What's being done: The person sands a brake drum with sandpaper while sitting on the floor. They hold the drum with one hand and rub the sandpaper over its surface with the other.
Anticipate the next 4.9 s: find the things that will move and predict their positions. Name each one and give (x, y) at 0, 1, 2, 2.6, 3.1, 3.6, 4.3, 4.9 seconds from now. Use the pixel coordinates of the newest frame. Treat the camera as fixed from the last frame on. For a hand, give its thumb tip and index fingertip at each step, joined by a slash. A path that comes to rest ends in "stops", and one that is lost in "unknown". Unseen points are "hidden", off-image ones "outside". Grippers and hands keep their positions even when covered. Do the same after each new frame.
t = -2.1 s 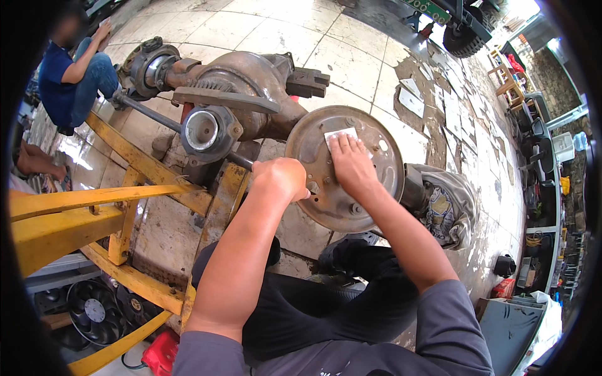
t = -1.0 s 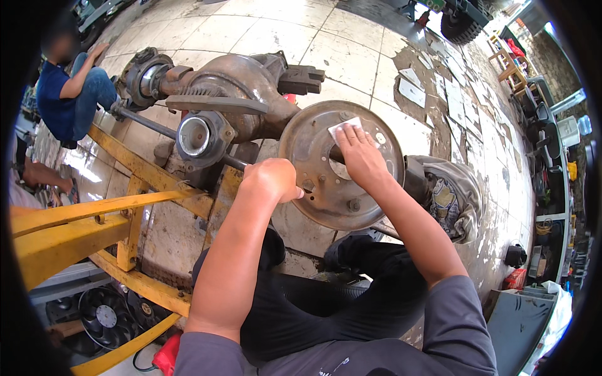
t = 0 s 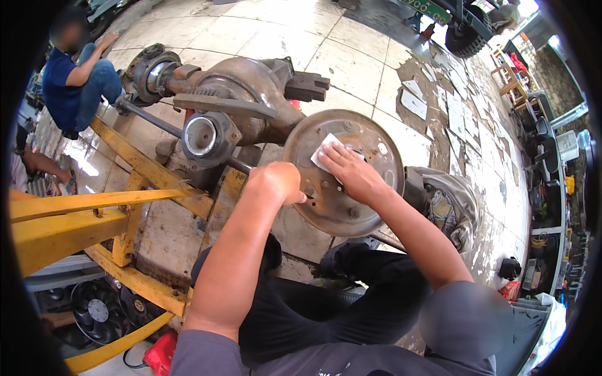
white sandpaper piece: (327, 150) (330, 152) (327, 145) (323, 151) (325, 152) (332, 143) (328, 145) (346, 136)
right hand: (343, 169)/(325, 151) (349, 173)/(329, 154) (344, 167)/(322, 148) (342, 170)/(322, 151) (343, 170)/(324, 152) (347, 165)/(328, 145) (345, 165)/(322, 145) (350, 162)/(338, 139)

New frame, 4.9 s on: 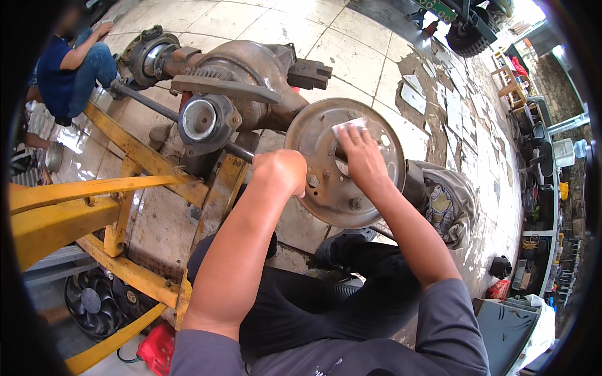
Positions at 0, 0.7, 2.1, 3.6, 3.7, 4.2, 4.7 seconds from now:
white sandpaper piece: (349, 128) (333, 133) (325, 141) (332, 133) (323, 141) (321, 138) (329, 138)
left hand: (301, 197)/(285, 180) (301, 197)/(285, 180) (295, 191)/(277, 173) stops
right hand: (352, 153)/(341, 130) (344, 156)/(327, 135) (342, 160)/(325, 141) (343, 156)/(327, 135) (336, 165)/(317, 145) (334, 158)/(319, 138) (334, 158)/(333, 136)

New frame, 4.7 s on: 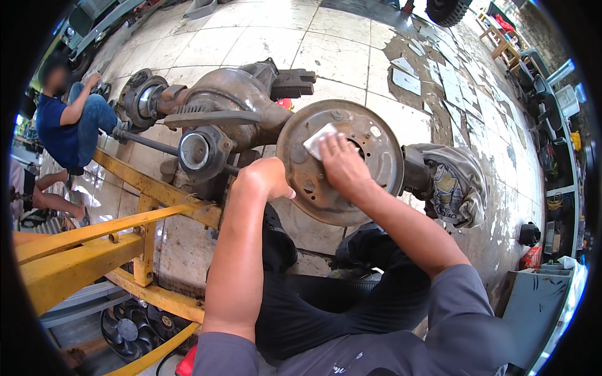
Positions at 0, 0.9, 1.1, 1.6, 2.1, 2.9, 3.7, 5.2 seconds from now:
white sandpaper piece: (321, 140) (324, 143) (331, 134) (330, 134) (327, 137) (317, 154) (349, 126) (323, 131)
right hand: (329, 158)/(324, 137) (342, 161)/(321, 147) (346, 156)/(326, 136) (350, 156)/(326, 137) (349, 159)/(320, 147) (339, 172)/(314, 158) (359, 145)/(342, 128) (340, 153)/(319, 138)

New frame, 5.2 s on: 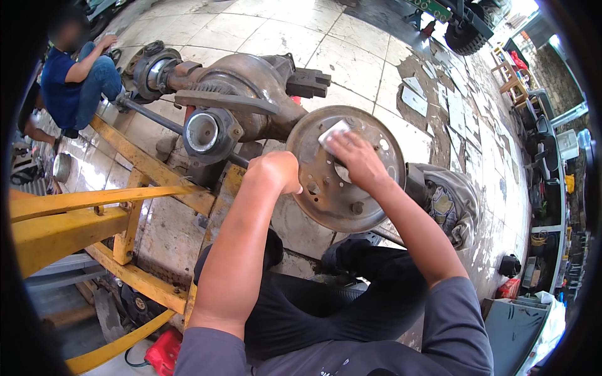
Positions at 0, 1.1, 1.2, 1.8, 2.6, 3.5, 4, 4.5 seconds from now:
white sandpaper piece: (334, 135) (339, 138) (336, 141) (323, 151) (328, 149) (327, 147) (333, 150) (364, 135)
left hand: (297, 192)/(282, 178) (299, 197)/(283, 181) (299, 197)/(283, 180) (297, 192)/(280, 177) (277, 182)/(277, 177) stops
right hand: (347, 159)/(328, 142) (349, 165)/(330, 147) (349, 166)/(331, 148) (340, 174)/(318, 158) (350, 172)/(323, 158) (353, 169)/(326, 153) (359, 170)/(331, 154) (375, 158)/(362, 135)

